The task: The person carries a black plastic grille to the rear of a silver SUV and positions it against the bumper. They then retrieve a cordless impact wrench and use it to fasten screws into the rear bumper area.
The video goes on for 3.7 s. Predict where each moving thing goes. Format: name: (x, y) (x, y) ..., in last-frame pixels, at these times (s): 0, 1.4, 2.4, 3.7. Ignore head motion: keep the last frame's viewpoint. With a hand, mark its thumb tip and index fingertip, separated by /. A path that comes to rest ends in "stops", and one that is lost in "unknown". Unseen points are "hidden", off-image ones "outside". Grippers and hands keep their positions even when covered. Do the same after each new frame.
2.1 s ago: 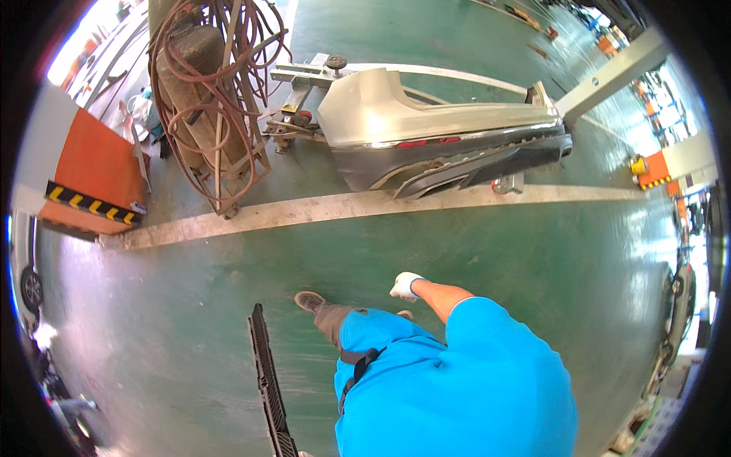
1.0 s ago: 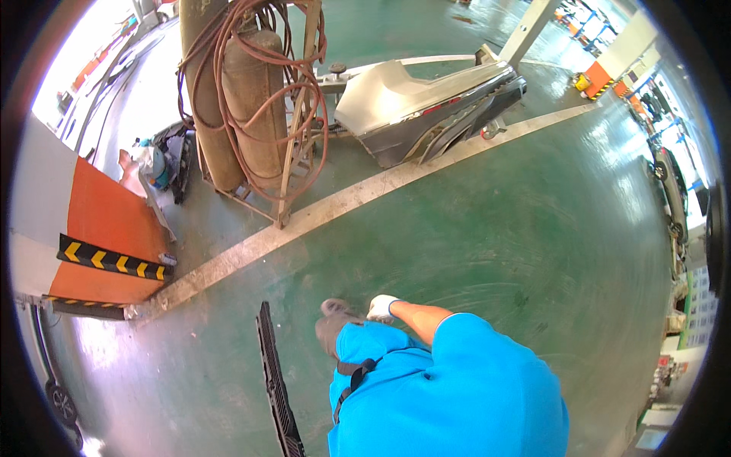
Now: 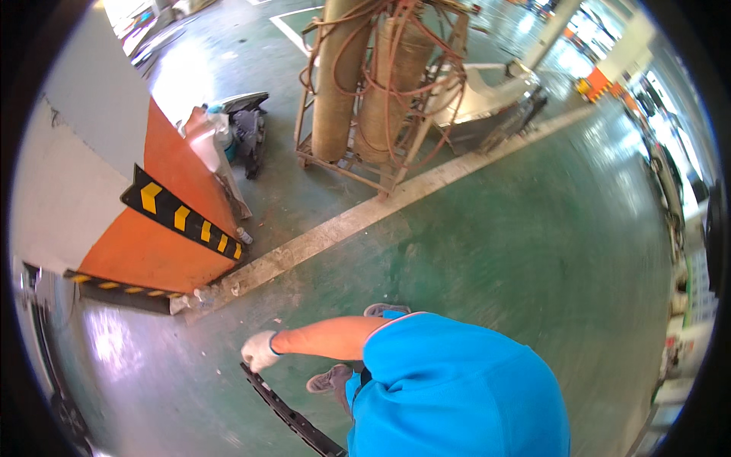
black plastic grille: (315, 438) outside (96, 439) hidden
left hand: outside outside (100, 445)/(100, 443) unknown
right hand: (256, 369)/(255, 363) (109, 393)/(112, 391) (92, 360)/(93, 360) (58, 344)/(59, 344)

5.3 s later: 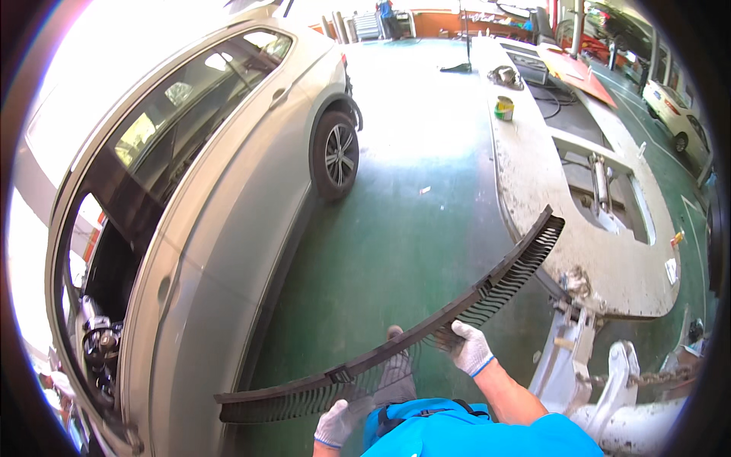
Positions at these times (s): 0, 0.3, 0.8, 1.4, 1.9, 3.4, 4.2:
black plastic grille: (400, 346) (429, 222) (463, 136) (446, 105) (442, 85) (378, 54) (340, 63)
left hand: (341, 398)/(357, 392) (359, 291)/(358, 298) (380, 12)/outside (393, 6)/outside (403, 5)/outside (360, 79)/(360, 81) (367, 83)/(365, 86)
right hand: (457, 322)/(443, 319) (487, 205)/(476, 205) (504, 135)/(501, 136) (482, 94)/(479, 96) (465, 78)/(463, 80) (385, 43)/(383, 45) (334, 47)/(332, 50)

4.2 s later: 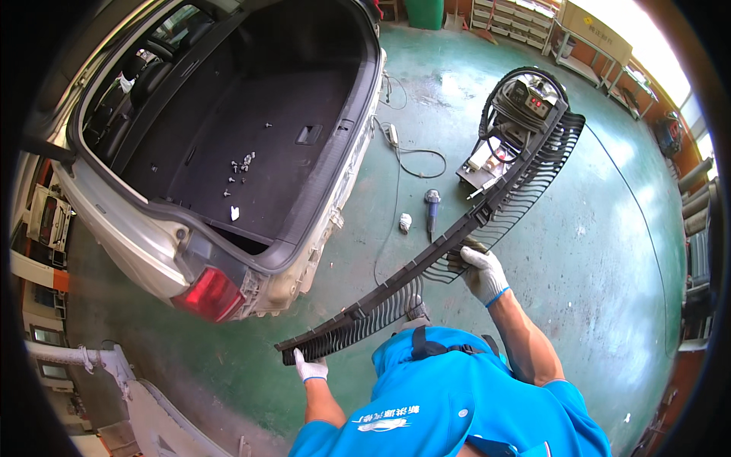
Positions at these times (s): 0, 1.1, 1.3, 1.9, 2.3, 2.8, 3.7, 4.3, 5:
black plastic grille: (413, 271) (404, 181) (398, 178) (382, 180) (381, 183) (381, 178) (379, 170) (373, 161) (375, 149)
left hand: (293, 349)/(300, 342) (362, 287)/(354, 281) (359, 276)/(352, 270) (348, 267)/(340, 263) (347, 259)/(340, 256) (349, 256)/(345, 253) (345, 254)/(341, 250) (343, 258)/(339, 251) (339, 259)/(337, 254)
right hand: (466, 248)/(458, 238) (428, 143)/(418, 149) (424, 142)/(415, 147) (411, 134)/(405, 137) (415, 133)/(409, 138) (418, 126)/(410, 130) (412, 125)/(409, 128) (396, 121)/(389, 125) (393, 119)/(386, 127)

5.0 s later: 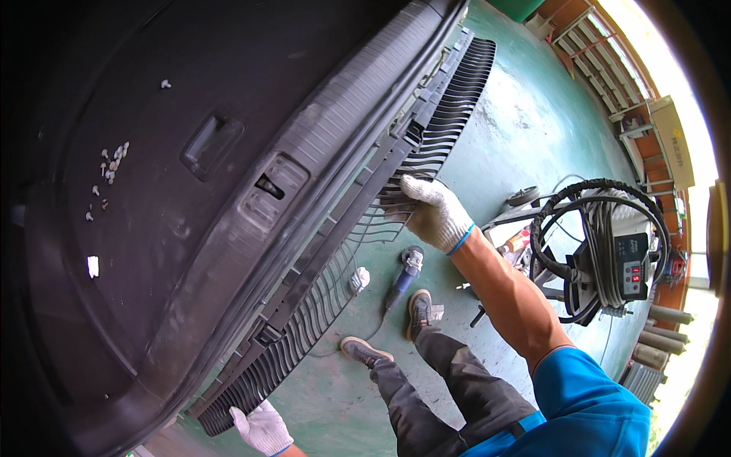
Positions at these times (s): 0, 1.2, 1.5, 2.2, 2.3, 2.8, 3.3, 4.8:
black plastic grille: (339, 228) (336, 228) (355, 229) (356, 183) (355, 183) (342, 159) (357, 145) (354, 203)
left hand: (230, 410)/(230, 390) (294, 323)/(282, 297) (267, 335)/(270, 294) (252, 322)/(239, 300) (251, 326)/(240, 301) (243, 328)/(233, 302) (249, 329)/(235, 304) (258, 328)/(249, 295)
right hand: (410, 180)/(386, 180) (406, 182)/(382, 168) (465, 135)/(430, 129) (460, 121)/(435, 126) (460, 123)/(432, 128) (442, 129)/(404, 124) (444, 120)/(433, 99) (475, 51)/(488, 40)

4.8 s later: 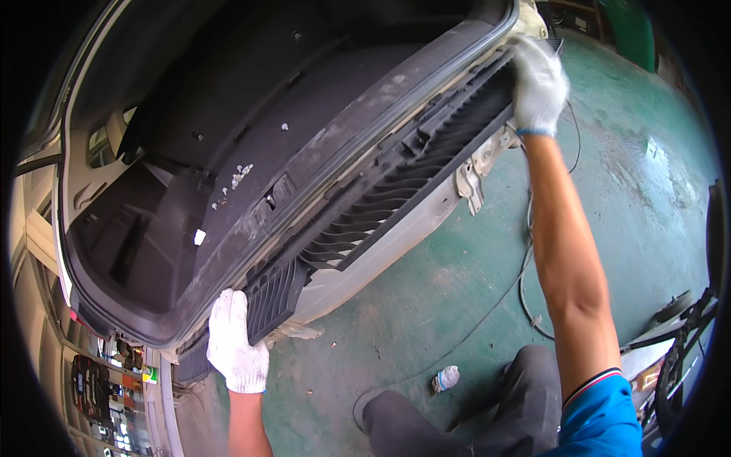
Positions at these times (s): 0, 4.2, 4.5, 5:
black plastic grille: (326, 228) (267, 279) (319, 211) (304, 271)
left hand: (246, 331)/(239, 291) (166, 348)/(171, 341) (164, 357)/(167, 352) (176, 363)/(183, 357)
right hand: (533, 42)/(545, 26) (534, 39)/(532, 37) unknown

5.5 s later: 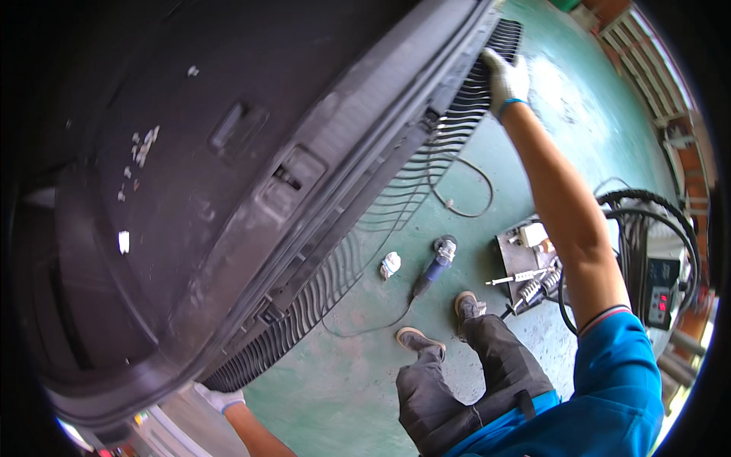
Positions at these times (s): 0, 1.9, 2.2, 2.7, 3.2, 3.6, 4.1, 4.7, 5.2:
black plastic grille: (348, 217) (380, 207) (369, 222) (327, 231) (315, 230) (311, 226) (319, 220) (351, 226) (339, 209)
left hand: (191, 381)/(197, 368) (202, 377)/(205, 361) (201, 377)/(205, 361) (196, 377)/(198, 370) (192, 377)/(198, 372) (192, 372)/(199, 365) (196, 373)/(203, 365) (205, 380)/(213, 364) (243, 416)/(267, 413)
right hand: (485, 51)/(497, 50) (477, 51)/(478, 61) (479, 50)/(475, 61) (458, 70)/(455, 66) (465, 77)/(469, 85) (467, 75)/(470, 87) (458, 76)/(450, 83) (478, 264)/(475, 267) (499, 321)/(498, 316)

